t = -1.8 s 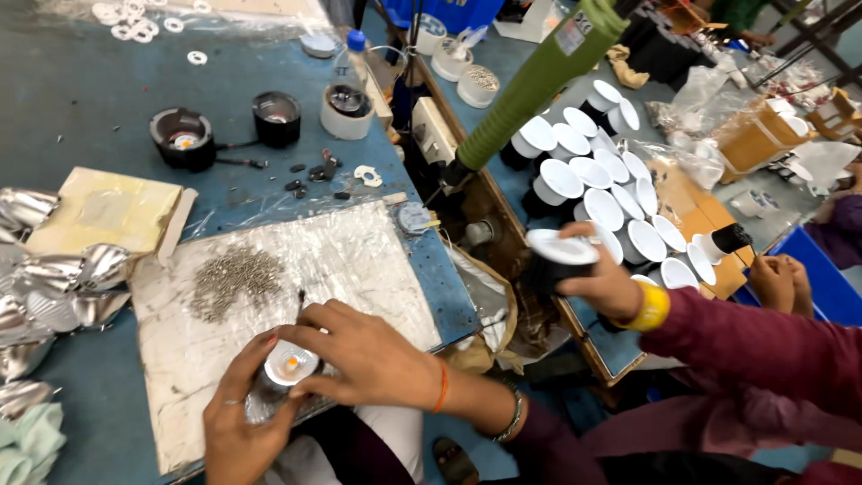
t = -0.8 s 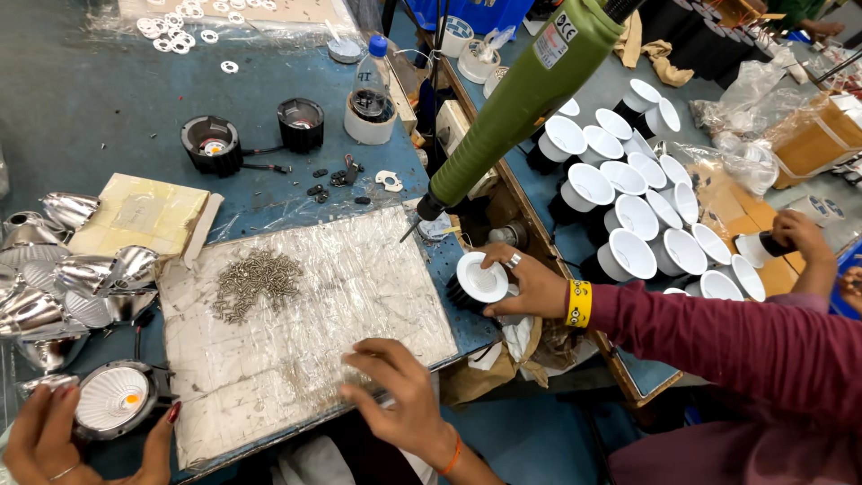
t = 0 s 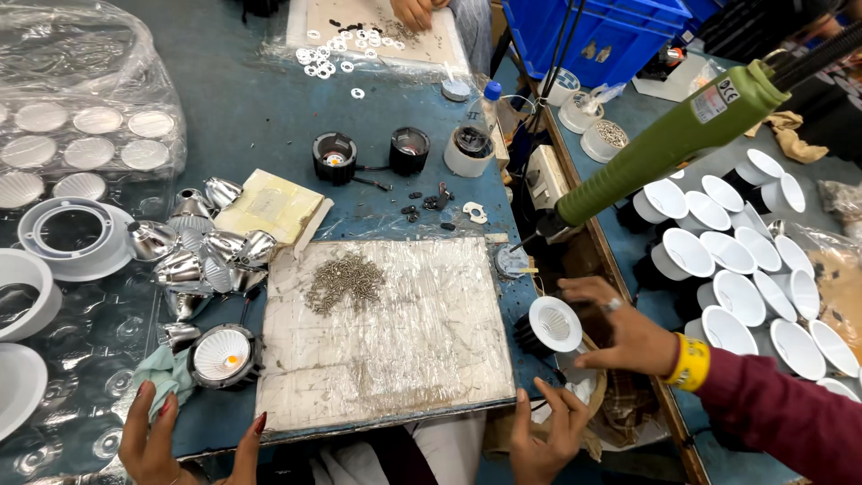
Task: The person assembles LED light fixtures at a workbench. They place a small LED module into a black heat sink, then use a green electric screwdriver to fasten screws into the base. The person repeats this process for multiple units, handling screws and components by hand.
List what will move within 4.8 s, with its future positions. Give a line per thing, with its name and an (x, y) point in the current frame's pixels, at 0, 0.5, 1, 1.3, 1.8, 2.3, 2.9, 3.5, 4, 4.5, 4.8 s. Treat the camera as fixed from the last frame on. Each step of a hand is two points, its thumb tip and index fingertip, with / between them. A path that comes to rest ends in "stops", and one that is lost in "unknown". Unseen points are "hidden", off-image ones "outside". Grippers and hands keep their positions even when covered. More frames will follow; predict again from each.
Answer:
black finned heat sink fixture with white rim: (548, 327) (548, 327) (554, 330) (595, 374) (499, 436) (424, 415) (412, 387) (405, 362) (398, 357) (388, 396) (389, 398)
left hand: (256, 418)/(169, 399) (260, 422)/(190, 401) (288, 420)/(234, 398) (374, 431)/(354, 397) (442, 441)/(465, 373) (407, 415)/(400, 335) (391, 422)/(374, 324) (391, 390)/(369, 327) (379, 382)/(372, 320) (329, 426)/(371, 324) (346, 437)/(374, 328)
right hand: (522, 395)/(539, 383) (532, 356)/(602, 337) (518, 345)/(564, 318) (559, 394)/(607, 362) (467, 442)/(487, 361) (436, 420)/(449, 323) (401, 437)/(440, 331) (405, 394)/(440, 316) (418, 362)/(421, 320) (412, 391)/(422, 349) (412, 390)/(427, 348)

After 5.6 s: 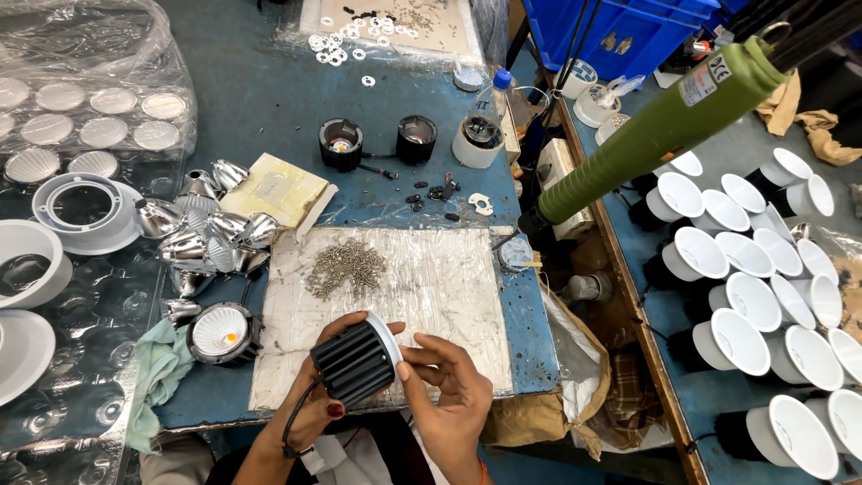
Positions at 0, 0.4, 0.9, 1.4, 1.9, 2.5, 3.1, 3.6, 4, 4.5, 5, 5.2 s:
black finned heat sink fixture with white rim: (357, 360) (378, 338) (385, 345) (379, 341) (370, 343) (373, 343) (376, 340) stops
green electric screwdriver: (653, 132) (653, 132) (653, 132) (653, 132) (653, 132) (645, 219) (520, 271) (467, 275) (454, 269) (608, 234) (703, 128) (703, 128)
left hand: (346, 401)/(367, 314) (396, 377)/(376, 309) (356, 395)/(394, 308) (394, 381)/(371, 307) (384, 367)/(353, 308) (386, 373)/(392, 313) (390, 367)/(392, 313) stops
right hand: (404, 365)/(421, 334) (409, 344)/(410, 326) (417, 351)/(418, 326) (412, 353)/(402, 325) (622, 222)/(628, 186) (676, 259)/(588, 211) (559, 306)/(479, 255) (507, 312)/(431, 261) (497, 308)/(426, 253) (604, 297)/(568, 235) (410, 347)/(408, 342) (407, 348)/(408, 343)

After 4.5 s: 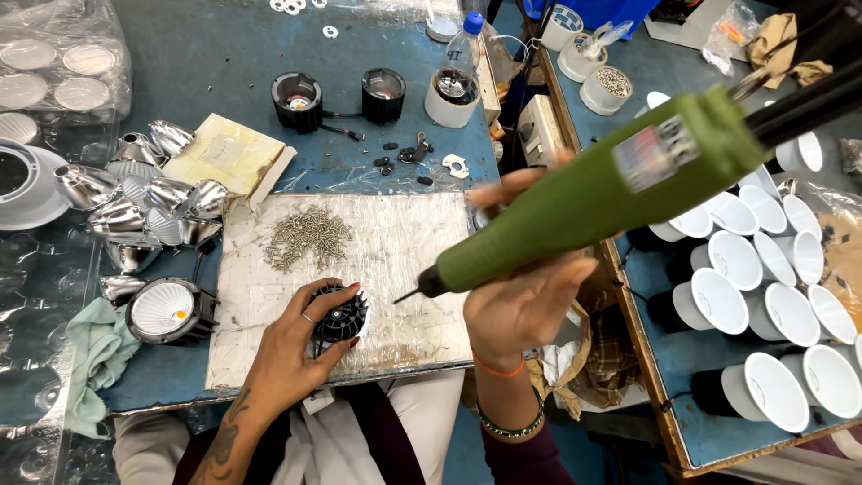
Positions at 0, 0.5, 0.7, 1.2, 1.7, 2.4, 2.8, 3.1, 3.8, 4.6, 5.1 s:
green electric screwdriver: (586, 199) (583, 46) stops
left hand: (353, 344)/(354, 288) (354, 346)/(355, 287) (354, 345)/(356, 288) (354, 346)/(355, 288) (354, 345)/(355, 287) (350, 346)/(353, 288) (349, 345)/(332, 274) (325, 356)/(254, 264) (312, 342)/(249, 257) (315, 345)/(294, 268) (312, 348)/(304, 270)
right hand: (563, 273)/(529, 202) (374, 323)/(372, 318) (373, 324)/(374, 319) (373, 327)/(370, 318) (369, 330)/(373, 323) (367, 328)/(371, 319) (367, 330)/(367, 322) (372, 332)/(372, 320) (387, 342)/(385, 323) (366, 331)/(362, 318) (364, 339)/(362, 326)

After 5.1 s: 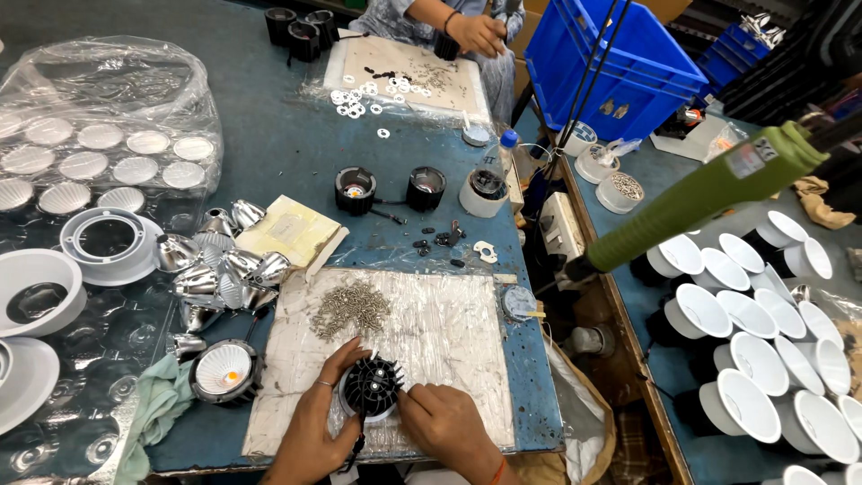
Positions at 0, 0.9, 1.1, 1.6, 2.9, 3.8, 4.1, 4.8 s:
green electric screwdriver: (694, 199) (694, 199) (694, 199) (694, 199) (619, 273) (676, 342) (716, 337) (687, 340)
left hand: (355, 420)/(356, 341) (380, 424)/(372, 352) (378, 424)/(364, 344) (372, 425)/(361, 337) (321, 440)/(324, 371) (390, 384)/(403, 353) (392, 414)/(400, 364) (397, 400)/(407, 351)
right hand: (403, 414)/(402, 400) (442, 350)/(441, 345) (453, 343)/(448, 341) (519, 307)/(513, 306) (641, 287)/(595, 225) (684, 385)/(607, 317) (688, 376)/(610, 309) (656, 365)/(581, 307)

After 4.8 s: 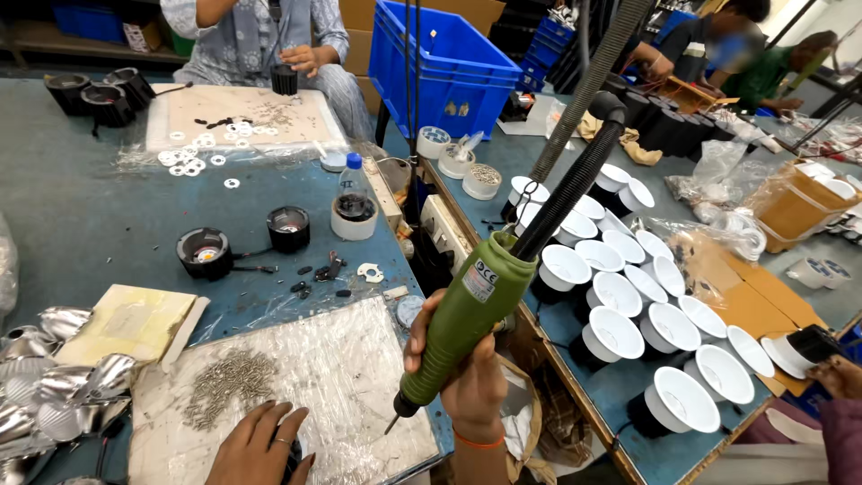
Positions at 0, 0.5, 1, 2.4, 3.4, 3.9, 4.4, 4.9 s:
black finned heat sink fixture with white rim: (287, 458) (267, 466) stops
green electric screwdriver: (465, 319) (458, 319) (463, 318) (465, 319) (470, 328) (502, 335) (495, 335) (495, 338)
left hand: (309, 459)/(307, 402) (153, 414)/(185, 387) (81, 396)/(119, 364) (89, 419)/(98, 418) (274, 385)/(270, 389) (319, 362)/(321, 366) (326, 383)/(323, 377) (327, 376)/(320, 374)
right hand: (494, 340)/(431, 305) (494, 341)/(433, 306) (496, 342)/(437, 305) (497, 344)/(437, 316) (503, 354)/(441, 314) (535, 360)/(471, 318) (529, 356)/(466, 317) (529, 353)/(462, 315)

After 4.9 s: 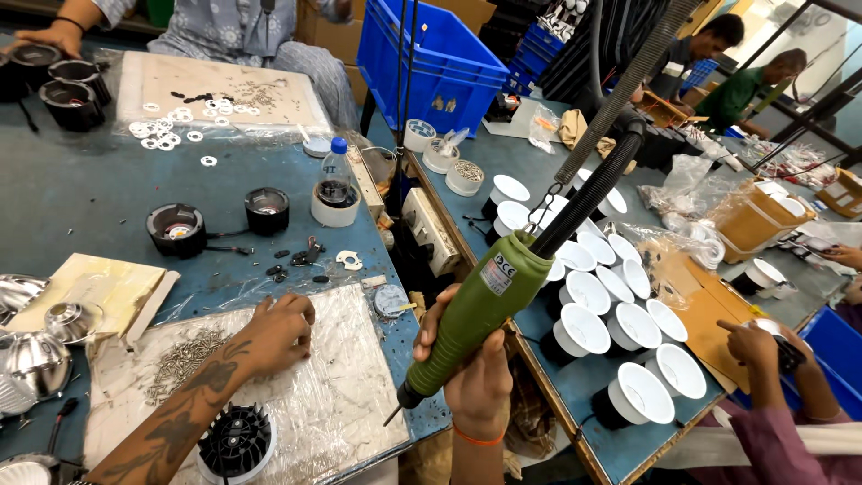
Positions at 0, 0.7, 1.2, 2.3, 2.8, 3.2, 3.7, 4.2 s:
green electric screwdriver: (475, 317) (489, 322) (483, 317) (489, 311) (488, 309) (476, 303) (480, 300) (487, 297)
left hand: (303, 359)/(297, 356) (248, 338)/(247, 335) (253, 353)/(255, 346) (292, 377)/(295, 366) (288, 448)/(263, 382) (260, 484)/(259, 406) (265, 389)/(277, 367) (295, 359)/(291, 365)
right hand: (506, 332)/(444, 297) (517, 348)/(453, 308) (512, 345)/(448, 306) (514, 340)/(451, 308) (512, 340)/(452, 303) (493, 336)/(440, 301) (501, 332)/(441, 301) (507, 327)/(447, 300)

